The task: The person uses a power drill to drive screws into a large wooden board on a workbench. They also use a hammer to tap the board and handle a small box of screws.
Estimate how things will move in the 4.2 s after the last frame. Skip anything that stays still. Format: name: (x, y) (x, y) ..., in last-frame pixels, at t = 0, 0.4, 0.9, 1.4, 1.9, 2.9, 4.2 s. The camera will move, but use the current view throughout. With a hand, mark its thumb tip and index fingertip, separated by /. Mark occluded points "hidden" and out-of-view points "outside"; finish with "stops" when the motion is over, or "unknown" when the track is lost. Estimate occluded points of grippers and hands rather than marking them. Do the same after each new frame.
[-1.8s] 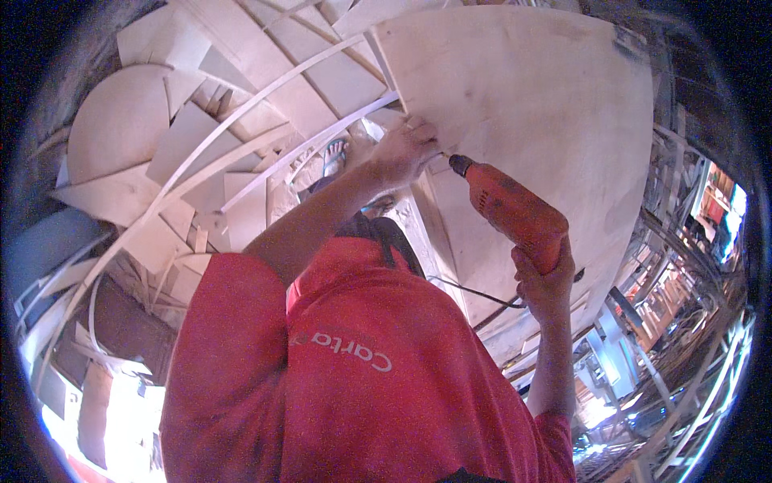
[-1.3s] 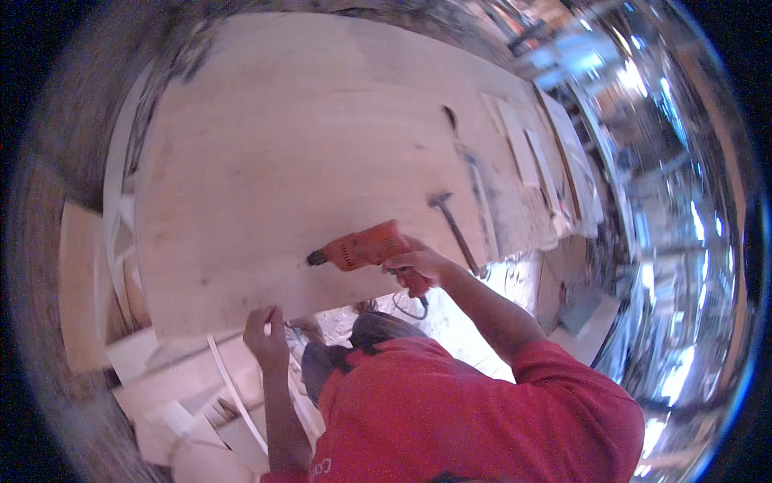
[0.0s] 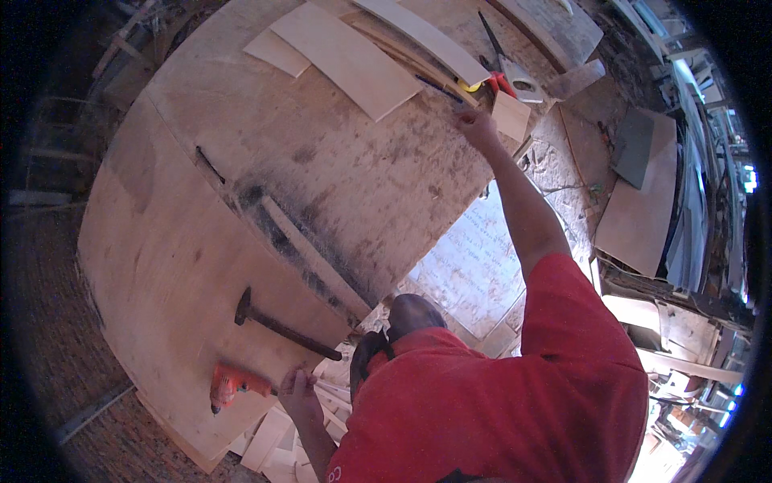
hammer with dark wooden handle: (282, 330) (282, 330) (282, 330) (282, 330) (282, 330) (303, 292) (325, 304)
left hand: (303, 372)/(300, 364) (332, 317)/(332, 314) (362, 277)/(354, 261) (318, 393)/(314, 383) (274, 424)/(270, 417) (269, 410)/(264, 406) (245, 434)/(242, 431)
right hand: (457, 121)/(460, 111) (452, 121)/(458, 115) (369, 275)/(366, 271) (308, 307)/(291, 284) (315, 282)/(313, 247) (341, 287)/(327, 264) (259, 382)/(248, 361)

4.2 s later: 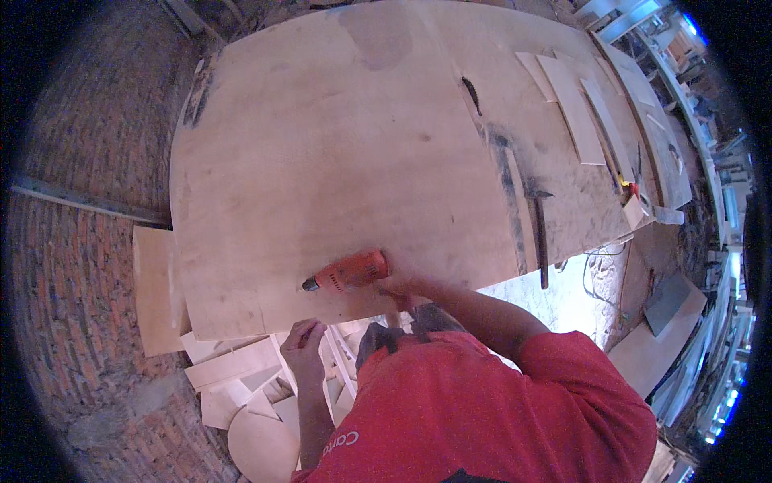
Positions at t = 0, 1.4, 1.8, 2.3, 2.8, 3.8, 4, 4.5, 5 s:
orange power drill: (356, 270) (562, 200) (558, 196) (555, 196) (553, 192) (568, 191) stops
hammer with dark wooden handle: (542, 232) (542, 232) (542, 232) (542, 232) (542, 232) (542, 232) (547, 225) (542, 204) (536, 208)
left hand: (321, 326)/(318, 323) (494, 214)/(488, 204) (495, 213)/(491, 202) (497, 212)/(494, 203) (500, 211)/(497, 203) (489, 216)/(480, 204) stops
right hand: (372, 284)/(370, 259) (576, 221)/(574, 194) (574, 216)/(572, 192) (573, 214)/(567, 181) (574, 206)/(562, 172) (552, 223)/(558, 214) (530, 240)/(537, 225) (529, 231)/(526, 210) (523, 231)/(522, 217)

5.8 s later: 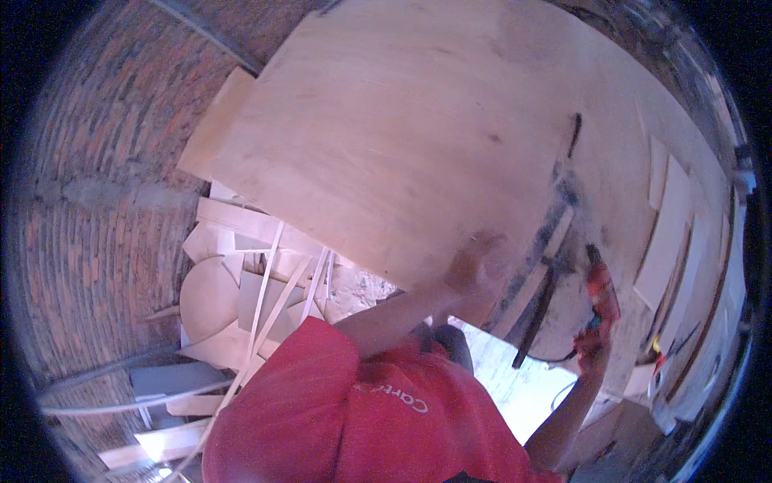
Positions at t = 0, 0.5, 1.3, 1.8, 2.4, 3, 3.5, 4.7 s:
orange power drill: (602, 296) (622, 309) (575, 294) (566, 284) (586, 275) (592, 281) (595, 278) (594, 306)
left hand: (508, 267)/(506, 238) (450, 188)/(444, 175) (458, 204)/(454, 194) (514, 224)/(504, 205) (602, 302)/(581, 279) (604, 305)/(579, 282) (606, 296)/(582, 277) (604, 330)/(574, 309)
right hand: (593, 325)/(592, 318) (619, 337)/(626, 325) (574, 323)/(602, 301) (575, 317)/(601, 279) (577, 314)/(596, 282) (582, 323)/(608, 287) (585, 318)/(608, 286) (572, 341)/(602, 315)

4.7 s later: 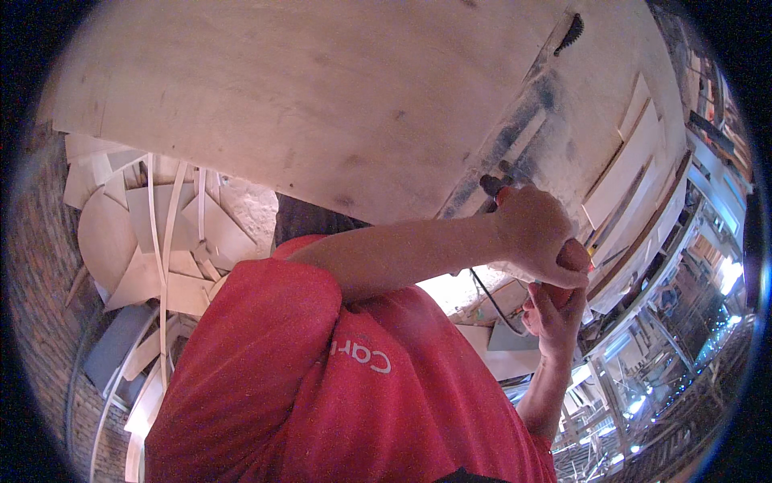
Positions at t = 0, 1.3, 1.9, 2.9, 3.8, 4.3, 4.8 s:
orange power drill: (563, 251) (520, 286) (510, 284) (521, 264) (519, 252) (529, 240) (550, 255)
left hand: (571, 283)/(537, 241) (509, 174)/(497, 168) (438, 137)/(434, 132) (455, 145)/(459, 147) (461, 155)/(467, 158) (466, 155)/(473, 158) (446, 173)/(440, 173)
right hand: (532, 279)/(562, 251) (501, 325)/(528, 303) (494, 316)/(514, 300) (504, 305)/(525, 281) (503, 293)/(535, 275) (514, 284)/(550, 258) (539, 290)/(535, 275)

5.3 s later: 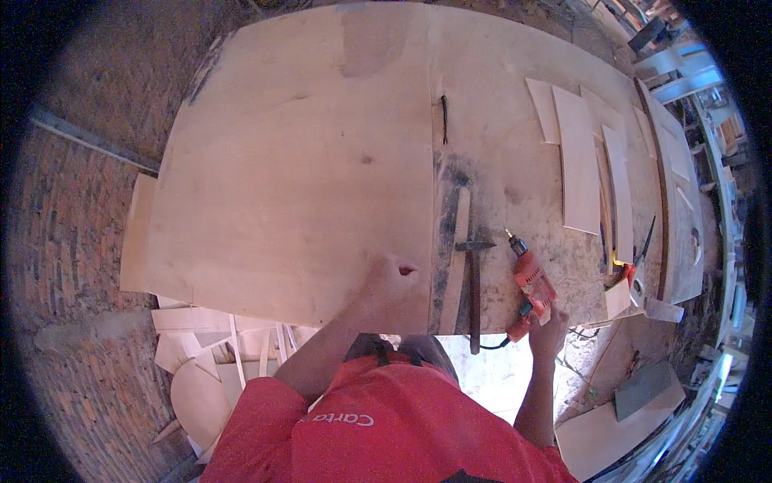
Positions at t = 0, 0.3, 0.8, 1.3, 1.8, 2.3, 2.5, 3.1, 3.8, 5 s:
orange power drill: (533, 283) (537, 286) (537, 286) (537, 286) (537, 286) (537, 286) (537, 286) (537, 286) (537, 286) (540, 268)
hammer with dark wooden handle: (474, 287) (474, 287) (474, 287) (477, 273) (481, 281) (490, 302) (485, 303) (454, 274) (453, 273) (477, 325)
small screw: hidden hidden hidden hidden (411, 243) (416, 248) (418, 248) (421, 254) (426, 254) hidden
left hand: (415, 276)/(413, 278) (441, 301)/(440, 306) (434, 302)/(434, 299) (412, 270)/(412, 266) (415, 248)/(415, 241) (418, 251)/(417, 230) (419, 251)/(420, 230) (423, 255)/(424, 233) (426, 257)/(425, 238) (399, 262)/(393, 245)
right hand: (536, 313)/(550, 306) (449, 311)/(449, 303) (446, 306)/(448, 302) (464, 299)/(477, 282) (472, 295)/(472, 287) (479, 320)/(479, 307) (476, 320)/(477, 307) (453, 297)/(460, 274) (455, 296)/(461, 273) (564, 286)/(550, 282)

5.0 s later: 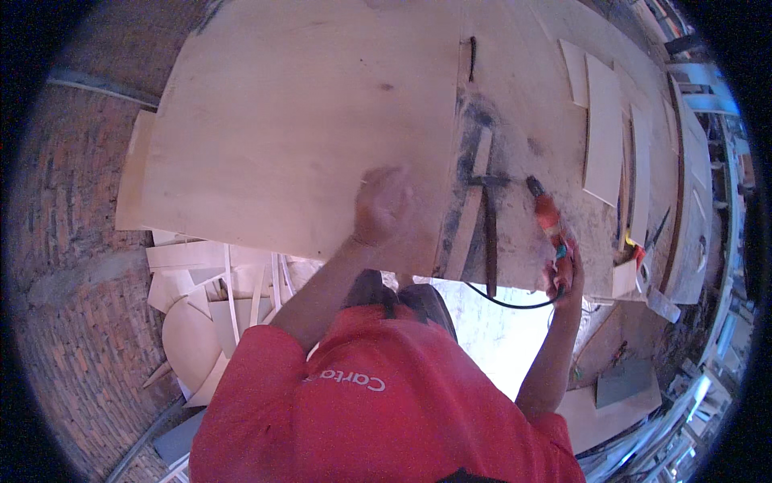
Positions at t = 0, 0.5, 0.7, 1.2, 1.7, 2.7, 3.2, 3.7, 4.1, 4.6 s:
orange power drill: (551, 226) (597, 231) (558, 239) (526, 209) (528, 208) (526, 186) (528, 187) (526, 187) (522, 189) (512, 191)
left hand: (408, 195)/(403, 176) (383, 168)/(376, 150) (488, 205)/(478, 169) (547, 233)/(518, 199) (547, 230)/(519, 201) (540, 210)/(510, 190) (542, 212)/(512, 191) (541, 214)/(510, 191) (538, 215)/(508, 193) (526, 213)/(501, 188)
right hand: (574, 249)/(559, 242) (605, 274)/(605, 258) (558, 280)/(567, 265) (524, 247)/(540, 223) (525, 246)/(544, 223) (537, 231)/(542, 199) (537, 232)/(544, 203) (533, 233)/(543, 207) (532, 232)/(539, 203) (523, 229)/(524, 190)

